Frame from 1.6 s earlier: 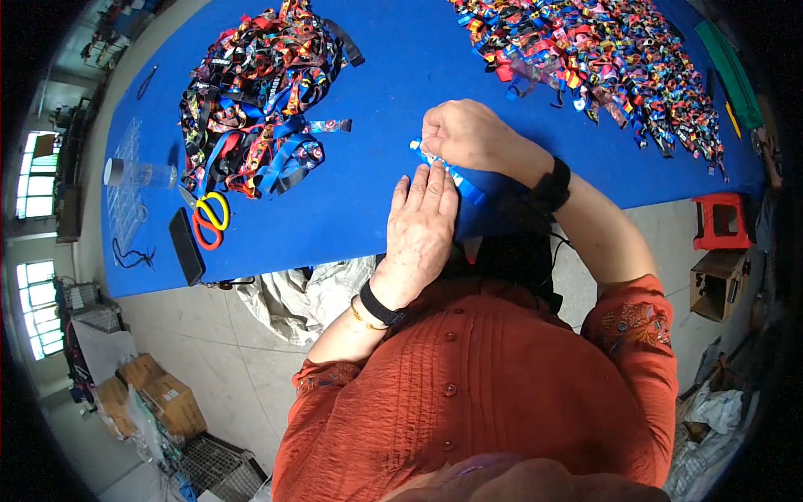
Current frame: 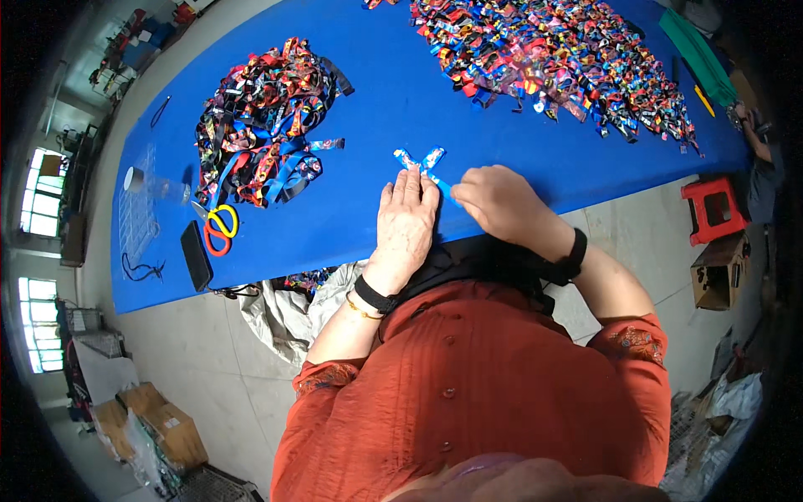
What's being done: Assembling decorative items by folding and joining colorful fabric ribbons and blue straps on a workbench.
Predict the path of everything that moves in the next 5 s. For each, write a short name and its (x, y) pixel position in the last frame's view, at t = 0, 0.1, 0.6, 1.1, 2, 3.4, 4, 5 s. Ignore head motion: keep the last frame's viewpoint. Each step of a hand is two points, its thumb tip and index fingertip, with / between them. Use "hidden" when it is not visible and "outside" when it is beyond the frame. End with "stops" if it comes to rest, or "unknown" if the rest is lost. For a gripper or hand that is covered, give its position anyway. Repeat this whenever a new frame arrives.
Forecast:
blue patterned ribbon bow: (423, 171) (422, 172) (423, 174) (422, 172) (422, 177) (419, 180) (421, 172) (397, 106)
left hand: (420, 205)/(423, 176) (424, 206)/(425, 181) (421, 215)/(436, 186) (421, 216)/(437, 189) (426, 224)/(438, 192) (424, 232)/(434, 199) (388, 229)/(398, 192) (394, 102)/(375, 81)
right hand: (464, 203)/(459, 198) (471, 209)/(466, 205) (477, 208)/(473, 208) (474, 209)/(469, 206) (475, 221)/(464, 208) (492, 204)/(484, 199) (479, 175)/(475, 164) (413, 78)/(416, 70)

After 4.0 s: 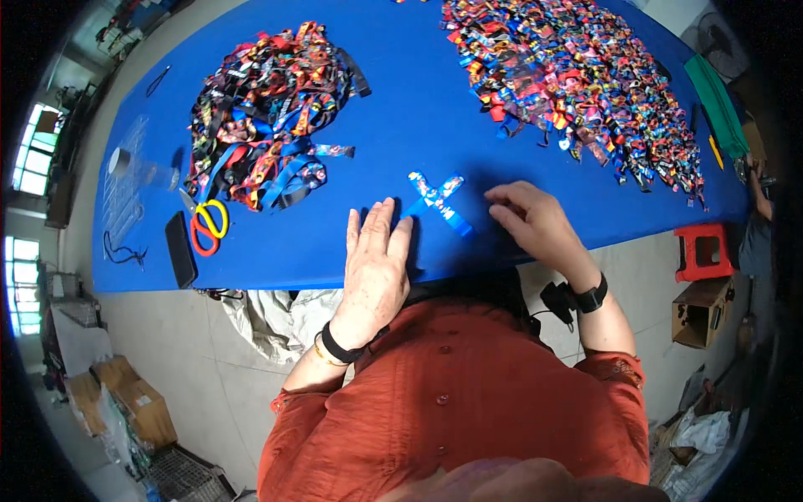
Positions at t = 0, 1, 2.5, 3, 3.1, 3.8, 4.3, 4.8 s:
blue patterned ribbon bow: (435, 200) (422, 126) (381, 90) (370, 78) (375, 71) (416, 5) outside outside
left hand: (392, 255)/(408, 219) (422, 122)/(401, 91) (384, 95)/(380, 99) (378, 91)/(369, 85) (376, 95)/(363, 86) (379, 112)/(371, 101) (375, 116)/(369, 104) (376, 119)/(370, 106)
right hand: (496, 212)/(492, 199) (446, 97)/(451, 89) (395, 83)/(393, 74) (384, 72)/(387, 66) (389, 61)/(393, 56) outside stops

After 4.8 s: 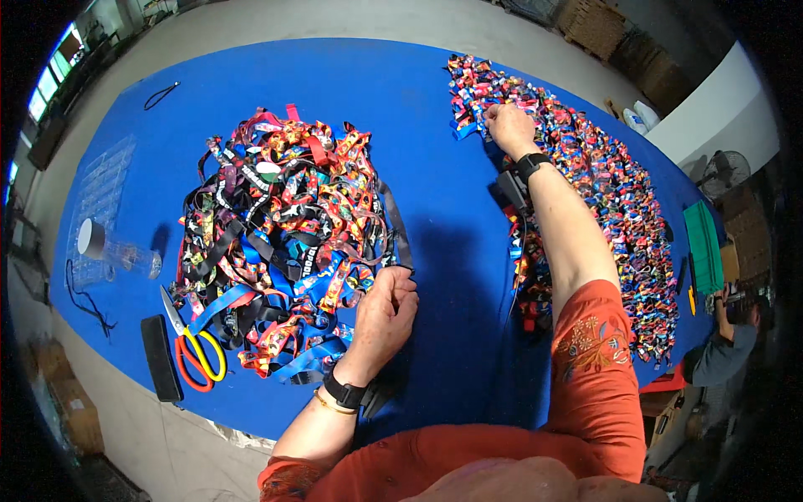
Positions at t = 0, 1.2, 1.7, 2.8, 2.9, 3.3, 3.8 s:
right hand: (487, 122)/(488, 116) (484, 144)/(480, 137) (473, 139)/(475, 128) (505, 134)/(497, 119) (507, 132)/(499, 110) (496, 121)/(488, 94) (491, 119)/(490, 99)

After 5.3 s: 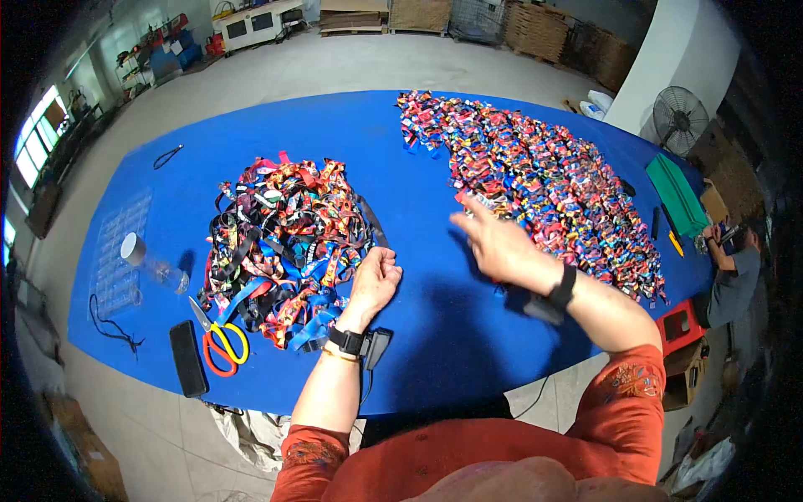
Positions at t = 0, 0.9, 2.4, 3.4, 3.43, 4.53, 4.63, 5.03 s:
multicolored printed ribbon: hidden (341, 301) (358, 300) (401, 316) (407, 317) (426, 347) (430, 347) (444, 342)
plain blue satin strap: (312, 329) (312, 329) (312, 329) (383, 331) (390, 332) (401, 332) (384, 331) (353, 331)
left hand: (396, 270)/(391, 257) (427, 363)/(413, 332) (440, 352)/(417, 314) (432, 371)/(419, 341) (437, 375)/(428, 346) (347, 362)/(346, 357) (327, 356)/(323, 353) (308, 345)/(300, 332)
right hand: (475, 242)/(459, 218) (497, 351)/(488, 327) (494, 346)/(487, 326) (494, 345)/(488, 325) (494, 345)/(488, 325) (493, 344)/(492, 336) (503, 342)/(501, 334) (519, 344)/(518, 337)

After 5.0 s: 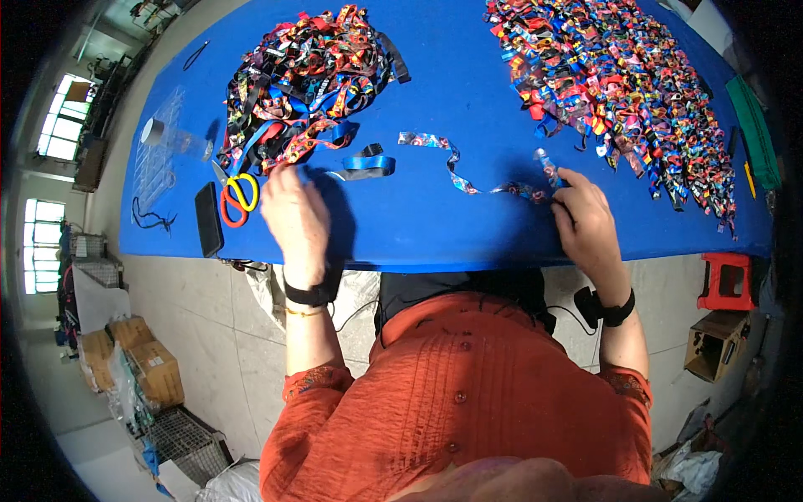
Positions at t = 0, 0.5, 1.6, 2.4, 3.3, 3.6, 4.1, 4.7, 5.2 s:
multicolored printed ribbon: (472, 190) (450, 203) (468, 203) (460, 205) (460, 205) (460, 205) (460, 205) (461, 212) (462, 224)
plain blue satin strap: (359, 164) (366, 165) (381, 160) (479, 209) (460, 173) (455, 173) (465, 173) (452, 178) (439, 182)
left hand: (311, 183)/(300, 168) (490, 246)/(496, 220) (374, 168)/(376, 142) (477, 213)/(481, 192) (355, 177)/(362, 153) (344, 178)/(348, 154) (330, 183)/(323, 158) (407, 217)/(386, 179) (411, 231)/(394, 191)
right hand: (561, 207)/(561, 196) (519, 243)/(522, 233) (568, 202)/(572, 184) (490, 228)/(490, 190) (557, 178)/(559, 175) (560, 177)/(565, 174) (578, 172)/(585, 166) (570, 209)/(574, 194) (580, 219)/(578, 206)

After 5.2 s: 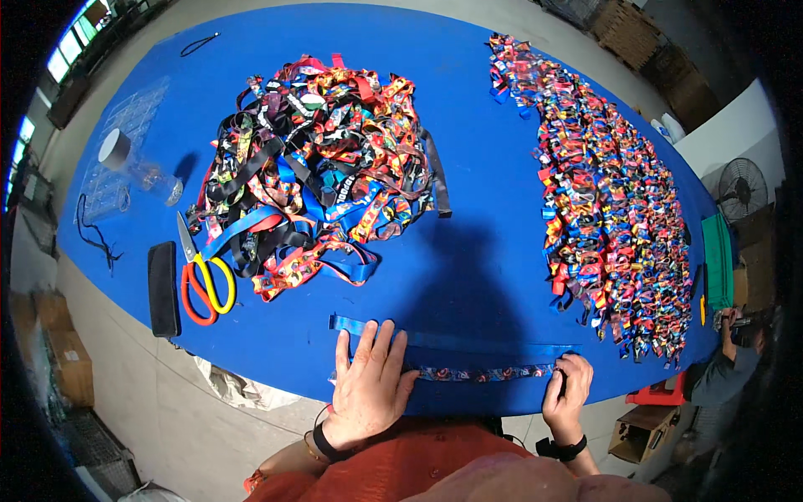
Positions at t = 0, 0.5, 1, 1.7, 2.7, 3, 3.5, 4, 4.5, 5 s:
plain blue satin strap: (454, 343) (453, 342) (458, 336) (490, 330) (524, 273) (519, 254) (501, 260) (500, 265) (488, 257) (490, 265)
left hand: (410, 377)/(402, 337) (407, 376)/(402, 338) (397, 351)/(387, 327) (403, 307)/(413, 298) (498, 259)/(492, 243) (491, 264)/(486, 259) (490, 262)/(483, 263) (498, 280)/(494, 274) (478, 247)/(475, 252) (485, 266)/(480, 268)
right hand: (559, 374)/(561, 365) (560, 373)/(562, 365) (556, 366)/(560, 360) (559, 366)/(563, 358) (530, 262)/(513, 256) (530, 251)/(513, 251) (505, 274)/(505, 266) (501, 274)/(504, 270) (502, 277)/(499, 266) (498, 275)/(498, 260)

